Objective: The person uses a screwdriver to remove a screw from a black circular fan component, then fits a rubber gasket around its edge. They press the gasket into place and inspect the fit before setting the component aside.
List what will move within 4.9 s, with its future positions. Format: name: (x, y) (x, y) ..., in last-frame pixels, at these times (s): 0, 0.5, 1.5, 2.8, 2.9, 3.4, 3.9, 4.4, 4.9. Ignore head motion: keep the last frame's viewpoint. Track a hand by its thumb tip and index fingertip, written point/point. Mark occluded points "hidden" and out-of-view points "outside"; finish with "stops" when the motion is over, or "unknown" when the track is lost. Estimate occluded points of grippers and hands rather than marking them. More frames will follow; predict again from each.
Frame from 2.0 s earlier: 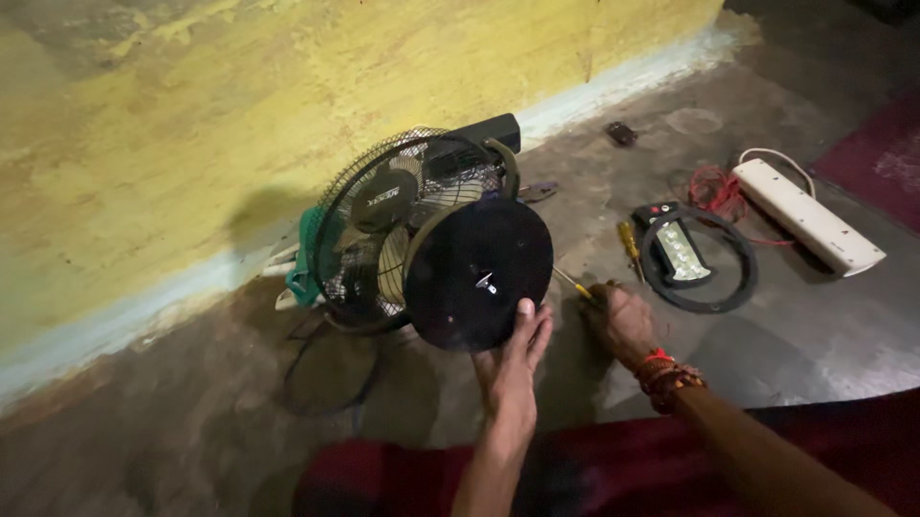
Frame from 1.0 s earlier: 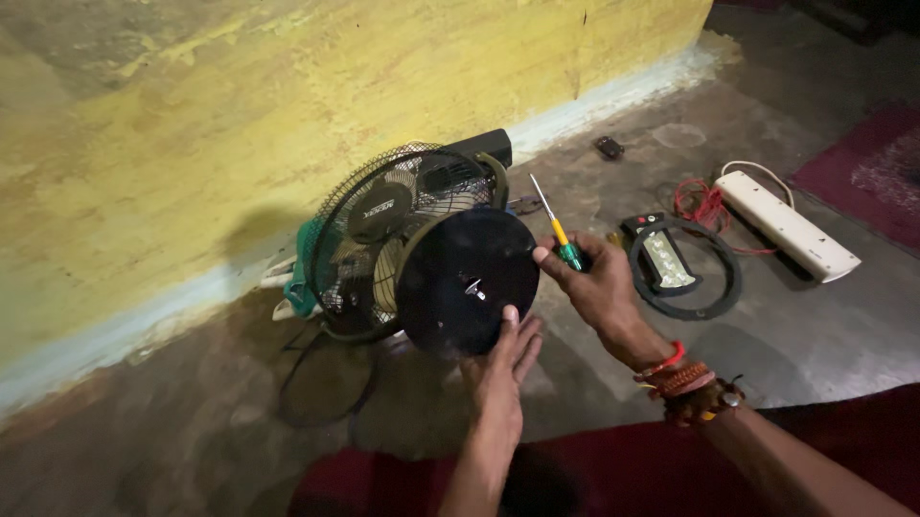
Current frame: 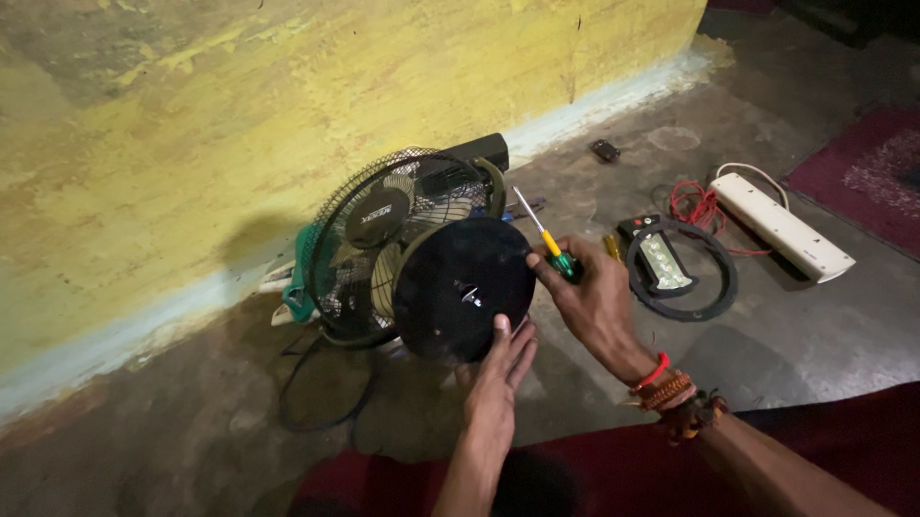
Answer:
green and yellow screwdriver: (551, 244) (545, 247) (535, 246) (519, 220) (518, 219) (519, 223) (510, 224) (512, 224) (566, 264)
left hand: (506, 323)/(500, 324) (502, 321)/(508, 318) (494, 324)/(504, 319) (495, 326)/(497, 314) (496, 322)/(506, 315) (492, 321)/(492, 314) (486, 323)/(507, 317) (484, 323)/(508, 318) (490, 319)/(505, 315)
right hand: (533, 260)/(541, 252) (531, 260)/(539, 252) (521, 271)/(529, 261) (494, 262)/(515, 243) (490, 263)/(506, 241) (497, 265)/(514, 237) (488, 271)/(510, 232) (488, 259)/(502, 234) (579, 289)/(570, 255)

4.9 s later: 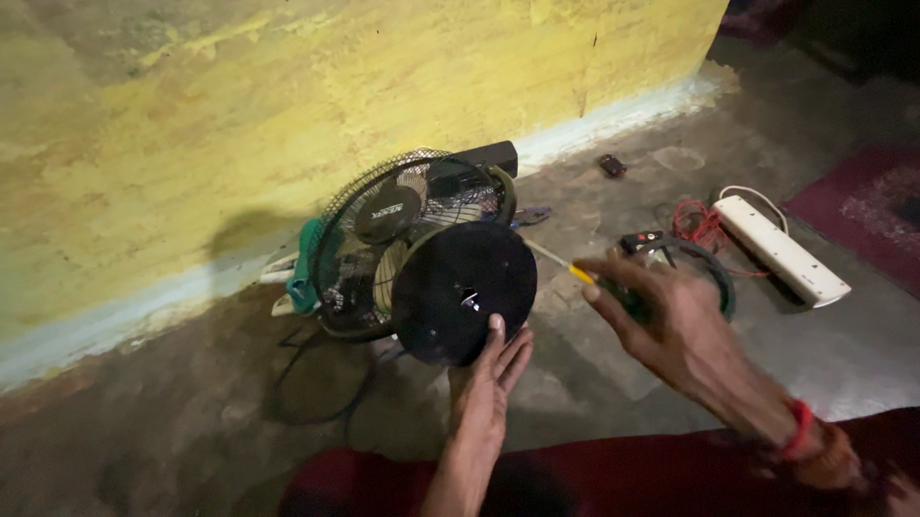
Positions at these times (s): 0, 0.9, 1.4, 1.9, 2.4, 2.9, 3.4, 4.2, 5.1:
green and yellow screwdriver: (581, 274) (562, 286) (557, 281) (556, 274) (555, 265) (555, 266) (561, 263) (555, 259) (553, 267)
left hand: (498, 324)/(512, 321) (502, 321)/(498, 325) (501, 319)/(505, 319) (500, 316)/(502, 314) (500, 311)/(509, 311) (500, 311)/(503, 308) (501, 308)/(506, 306) (498, 307)/(491, 304) (500, 309)/(498, 305)
right hand: (592, 299)/(585, 266) (581, 309)/(567, 277) (583, 306)/(559, 274) (568, 284)/(560, 265) (570, 270)/(580, 263) (572, 267)/(580, 258) (576, 276)/(588, 261) (572, 275)/(579, 248) (564, 271)/(585, 263)

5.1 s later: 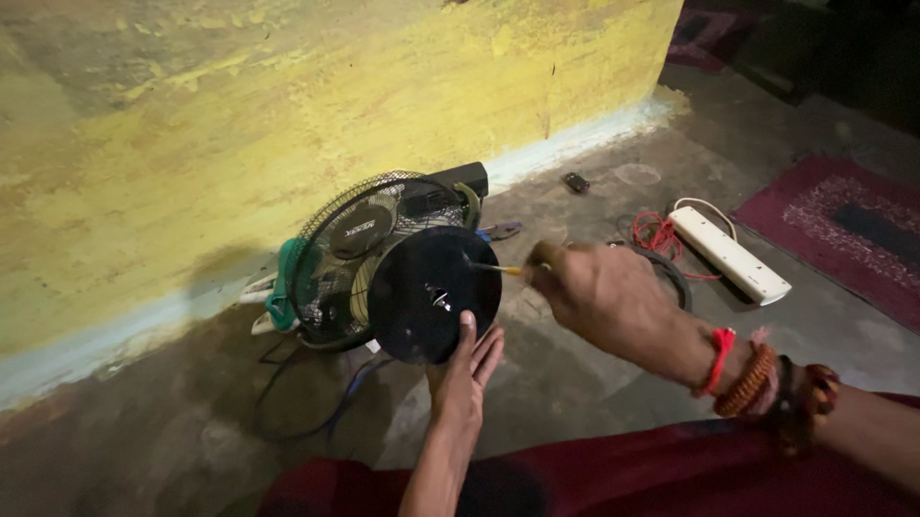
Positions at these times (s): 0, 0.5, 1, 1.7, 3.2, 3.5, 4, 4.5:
green and yellow screwdriver: (515, 271) (511, 279) (505, 279) (510, 281) (508, 283) (513, 284) (495, 274) (524, 263)
left hand: (471, 317)/(470, 315) (468, 317)/(468, 313) (466, 312)/(475, 311) (472, 321)/(470, 314) (472, 322)/(468, 316) (476, 323)/(474, 315) (473, 325)/(468, 319) (471, 321)/(490, 325)
right hand: (525, 274)/(544, 268) (522, 290)/(531, 282) (513, 279)/(518, 293) (519, 284)/(521, 289) (519, 294)/(512, 268) (526, 297)/(517, 285) (531, 301)/(509, 275) (503, 277)/(517, 264)

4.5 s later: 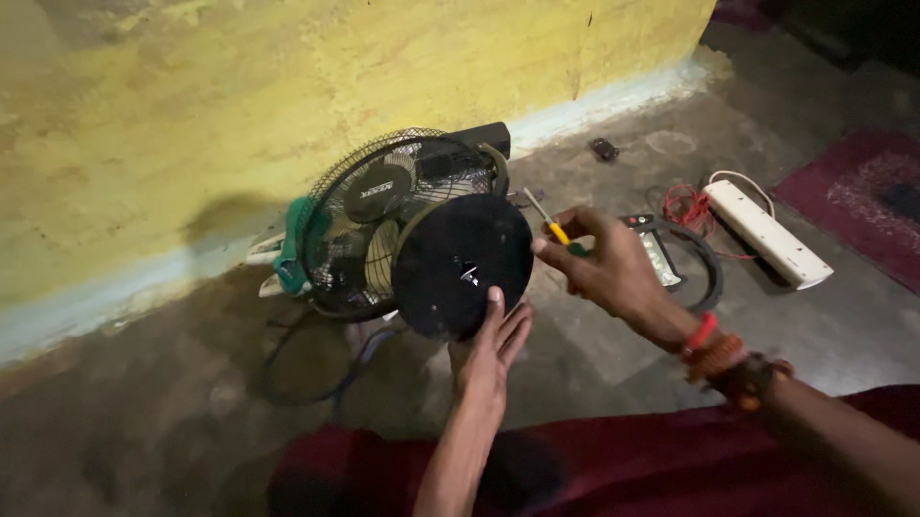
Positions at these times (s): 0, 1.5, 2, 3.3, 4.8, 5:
green and yellow screwdriver: (559, 234) (538, 331) (537, 334) (535, 323) stops
black table fan with round base: (415, 237) (434, 234) (431, 239) (436, 239) (437, 230) (434, 225)
left hand: (498, 294)/(515, 298) (481, 300)/(444, 269) (487, 308)/(451, 276) (498, 298)/(468, 278) (490, 295)/(465, 281) (493, 287)/(468, 275)
right hand: (537, 249)/(551, 235) (547, 360)/(531, 315) (550, 363)/(532, 317) (567, 348)/(537, 307) (547, 349)/(530, 306) (546, 330)/(529, 330)

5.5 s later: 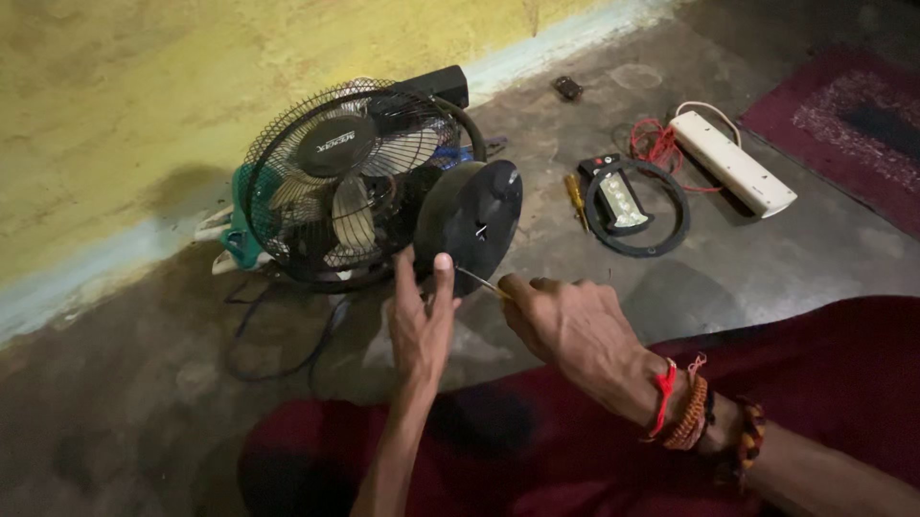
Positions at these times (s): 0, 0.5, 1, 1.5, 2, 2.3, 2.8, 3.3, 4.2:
green and yellow screwdriver: (502, 293) (525, 293) (543, 284) stops
black rubber gasket ring: (637, 208) (637, 208) (636, 205) (641, 201) (533, 224) (491, 228) (491, 238) (488, 268) (480, 266)
left hand: (442, 254)/(419, 241) (443, 263)/(414, 247) (445, 273)/(414, 251) (447, 280)/(418, 257) (447, 281)/(414, 257) (447, 281)/(416, 257) (448, 294)/(422, 263) (462, 313)/(426, 278) (448, 324)/(428, 300)
right hand: (509, 311)/(513, 294) (533, 306)/(536, 290) (610, 264)/(611, 244) (636, 232)/(633, 217) (566, 239)/(564, 217) (467, 290)/(481, 273) (467, 288)/(467, 277) (487, 312)/(477, 298) (523, 244)/(515, 211)

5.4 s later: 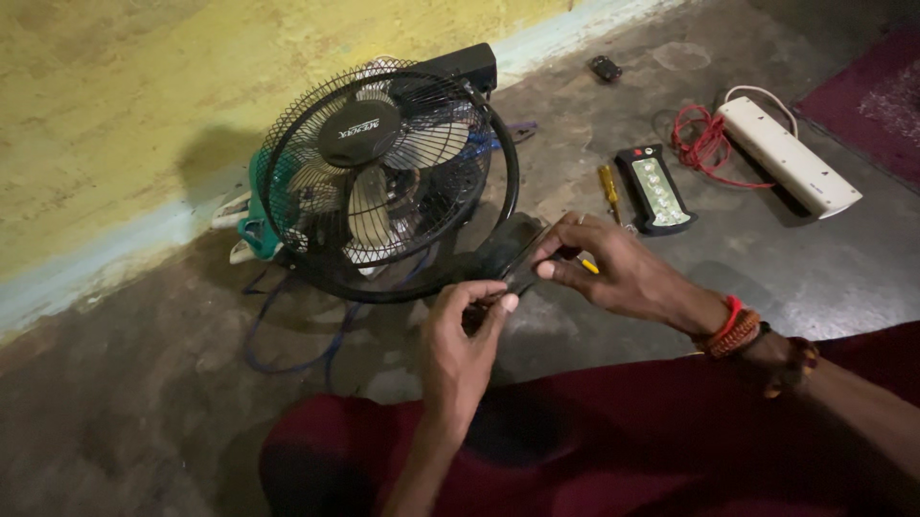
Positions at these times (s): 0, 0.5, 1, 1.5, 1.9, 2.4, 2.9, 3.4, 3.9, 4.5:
black rubber gasket ring: (519, 273) (515, 272) (515, 271) (513, 271) (513, 268) (528, 263) (537, 268) (534, 261) (532, 259) (550, 238)
left hand: (512, 300)/(497, 287) (501, 292)/(485, 278) (505, 292)/(487, 276) (502, 295)/(485, 277) (495, 293)/(486, 270) (508, 278)/(501, 266) (516, 270)/(511, 258) (517, 270)/(511, 257) (516, 269)/(509, 256) (549, 242)/(541, 230)
right hand: (540, 276)/(539, 260) (529, 261)/(528, 246) (525, 261)/(527, 244) (521, 262)/(529, 240) (524, 257)/(530, 234) (554, 244)/(558, 229) (557, 243)/(557, 240) (558, 243)/(555, 235) (548, 239)/(546, 229) (569, 241)/(564, 224)

